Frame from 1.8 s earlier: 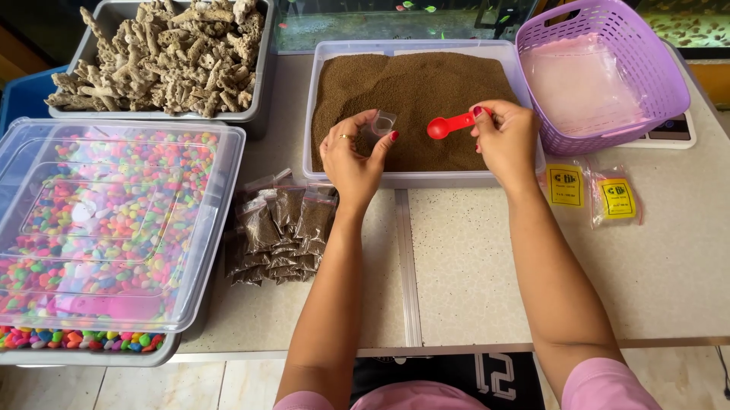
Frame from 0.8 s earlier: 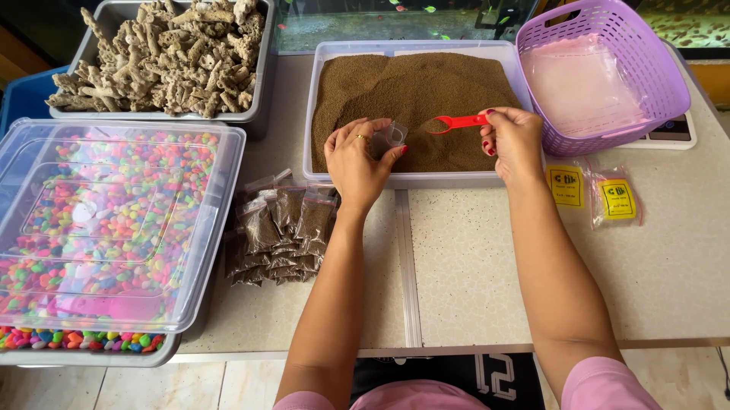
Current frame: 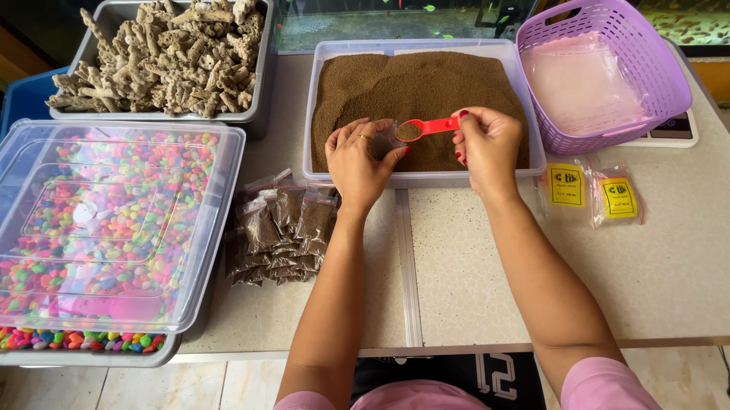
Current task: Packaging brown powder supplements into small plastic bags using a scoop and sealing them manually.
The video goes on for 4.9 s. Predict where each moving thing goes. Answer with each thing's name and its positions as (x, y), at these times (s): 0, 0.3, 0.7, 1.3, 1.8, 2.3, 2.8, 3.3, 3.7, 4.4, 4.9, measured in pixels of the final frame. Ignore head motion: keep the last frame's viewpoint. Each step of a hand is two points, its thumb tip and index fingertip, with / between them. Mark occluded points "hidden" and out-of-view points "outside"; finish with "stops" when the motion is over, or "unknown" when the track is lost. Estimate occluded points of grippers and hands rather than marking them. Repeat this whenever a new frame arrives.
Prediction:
red plastic scoop: (432, 126) (423, 130) (414, 135) (425, 124) (462, 121) (452, 133) (455, 121) (436, 124) (422, 130) (406, 139) (462, 135)
left hand: (408, 153)/(389, 127) (408, 153)/(391, 126) (408, 152)/(390, 126) (406, 149)/(387, 126) (406, 150)/(387, 125) (407, 150)/(386, 127) (407, 151)/(387, 126) (408, 152)/(387, 126) (407, 153)/(389, 127) (404, 150)/(385, 126) (389, 120)/(376, 105)
right hand: (462, 116)/(452, 114) (446, 124)/(437, 119) (430, 124)/(422, 125) (451, 113)/(438, 114) (484, 108)/(475, 111) (475, 121)/(465, 122) (487, 113)/(480, 111) (470, 113)/(462, 111) (446, 123)/(438, 119) (419, 136)/(407, 135) (483, 133)/(477, 125)

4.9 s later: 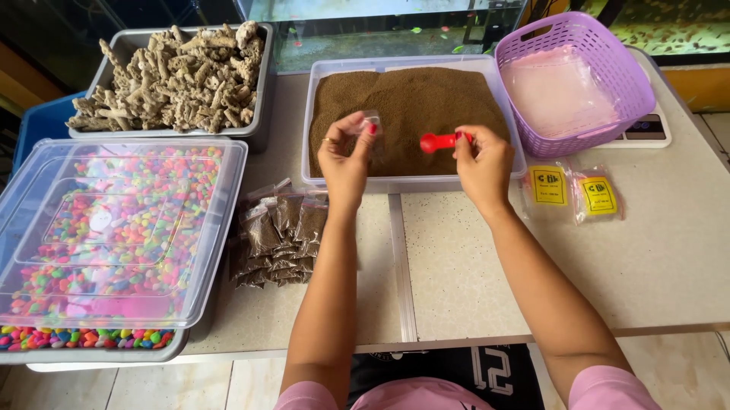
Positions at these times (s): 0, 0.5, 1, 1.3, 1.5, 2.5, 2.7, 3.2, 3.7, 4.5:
red plastic scoop: (446, 141) (450, 159) (438, 161) stops
small zip bag of brown powder: (370, 132) (392, 164) (420, 196) (425, 198) (423, 193) (423, 198) (418, 203) (417, 209) (418, 205) (429, 203)
left hand: (376, 127)/(364, 115) (401, 156)/(387, 138) (433, 196)/(417, 183) (436, 197)/(421, 181) (420, 188)/(415, 184) (425, 195)/(420, 182) (417, 192)/(416, 192) (420, 196)/(417, 199) (417, 195)/(415, 198) (433, 214)/(424, 203)
right hand: (463, 137)/(456, 130) (462, 166)/(464, 159) (417, 216)/(422, 181) (414, 203)/(413, 192) (421, 200)/(420, 181) (429, 190)/(428, 192) (424, 193)/(426, 196) (424, 197)/(426, 196) (422, 196)/(425, 198) (428, 196)/(428, 197)

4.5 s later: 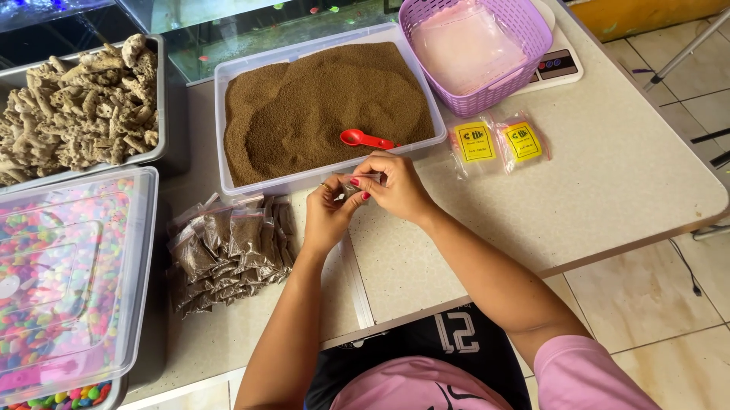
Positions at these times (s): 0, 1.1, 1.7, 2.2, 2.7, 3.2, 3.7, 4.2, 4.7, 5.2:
small zip bag of brown powder: (358, 186) (360, 190) (314, 223) (209, 235) hidden hidden hidden (244, 233) stops
left hand: (366, 195)/(357, 186) (374, 198)/(367, 190) (324, 228)/(313, 229) (226, 239)/(184, 233) (260, 233)/(224, 217) (258, 235)/(227, 220) (240, 242)/(221, 226) (243, 246)/(245, 250) (248, 253)/(247, 275) (256, 249)/(263, 265)
right hand: (353, 178)/(352, 180) (354, 174)/(351, 179) (383, 136)/(378, 147) (378, 145)/(378, 153) (380, 148)/(379, 155) (385, 146)/(382, 153) (386, 147)/(386, 151) (480, 109)/(473, 100) (499, 136)/(496, 135) (479, 153)/(492, 142)

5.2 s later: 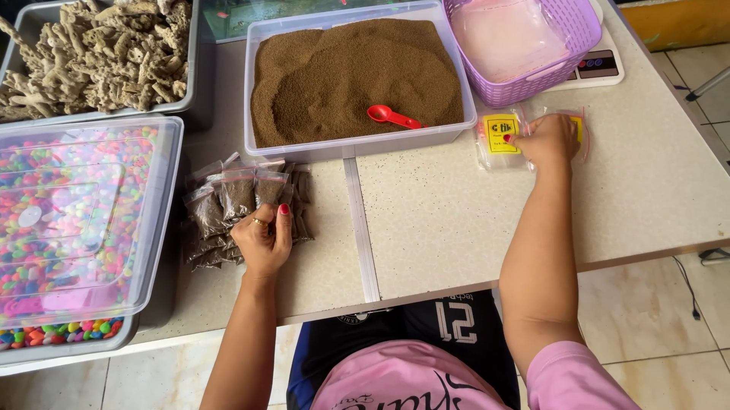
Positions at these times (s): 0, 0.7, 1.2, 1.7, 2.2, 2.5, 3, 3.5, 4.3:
small empty clear zip bag: hidden hidden hidden (536, 137) (565, 110) (544, 101) (389, 139) (386, 167) (376, 168)
left hand: (279, 206)/(283, 223) (281, 206)/(285, 224) (281, 205)/(286, 222) (282, 204)/(286, 220) (278, 204)/(273, 227) (304, 205)/(305, 229) (389, 145)/(379, 128) (379, 163)/(377, 161) (372, 160)/(364, 158)
right hand: (510, 142)/(524, 133) (517, 127)/(519, 114) (516, 129)/(516, 120) (517, 126)/(531, 117) (578, 115)/(576, 103) (555, 79)/(556, 90) (419, 118)/(414, 126) (382, 152)/(383, 139) (369, 158)/(368, 158)

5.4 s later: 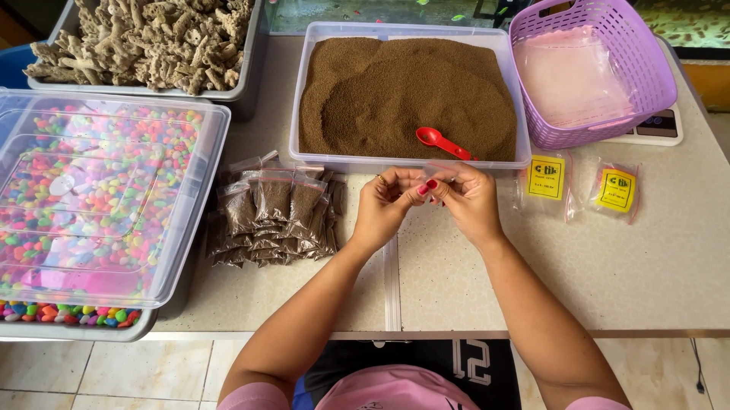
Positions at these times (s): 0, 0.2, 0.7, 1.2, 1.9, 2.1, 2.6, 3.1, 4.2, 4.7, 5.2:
small empty clear zip bag: (436, 180) (433, 168) (429, 187) (429, 185) (427, 194) (429, 185) (423, 198) (424, 201) (422, 201) (416, 194) (429, 188)
left hand: (430, 186)/(424, 175) (420, 182)/(417, 183) (429, 187)/(425, 180) (425, 189)/(425, 185) (422, 184)/(422, 185) (427, 184)/(422, 179) (422, 184)/(413, 187) (421, 179)/(421, 176) (431, 191)/(416, 187) (417, 178)/(414, 178) (427, 185)/(413, 162)
right hand: (427, 180)/(428, 178) (425, 177)/(425, 173) (428, 176)/(427, 179) (433, 175)/(432, 175) (426, 180)/(425, 178) (428, 184)/(435, 188) (424, 186)/(423, 178) (425, 187)/(428, 189) (413, 204)/(426, 202) (417, 195)/(424, 198) (432, 182)/(438, 184)

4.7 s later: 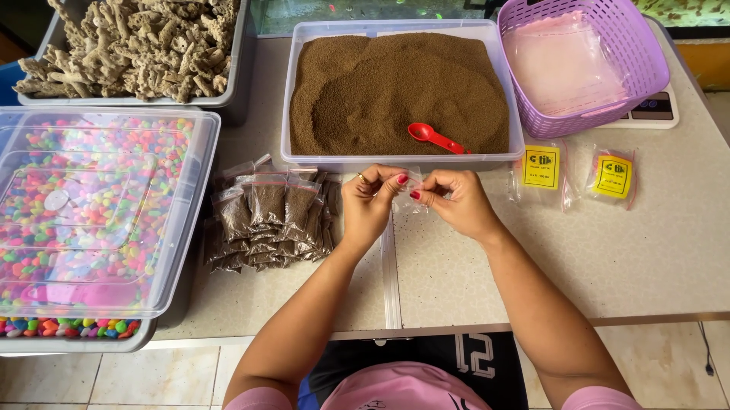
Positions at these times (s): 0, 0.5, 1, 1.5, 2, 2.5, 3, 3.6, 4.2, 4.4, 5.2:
small empty clear zip bag: (408, 191) (421, 184) (418, 184) (419, 176) (419, 177) (423, 185) (420, 181) (425, 186) (426, 188) (426, 189) (416, 187)
left hand: (408, 175)/(405, 175) (418, 181)/(404, 159) (428, 190)/(421, 168) (420, 185)/(406, 177) (415, 182)/(408, 180) (411, 179)/(413, 177) (423, 191)/(415, 156) (431, 204)/(424, 170) (429, 197)/(425, 171) (430, 200)/(426, 170) (427, 196)/(416, 175)
right hand: (409, 192)/(417, 194) (423, 178)/(430, 180) (413, 184)/(428, 188) (430, 174)/(426, 173) (436, 170)/(434, 171) (431, 186)/(435, 181) (438, 179)/(438, 177) (432, 185)/(431, 179) (425, 184)/(428, 180) (424, 182)/(428, 183) (427, 183)/(427, 173)

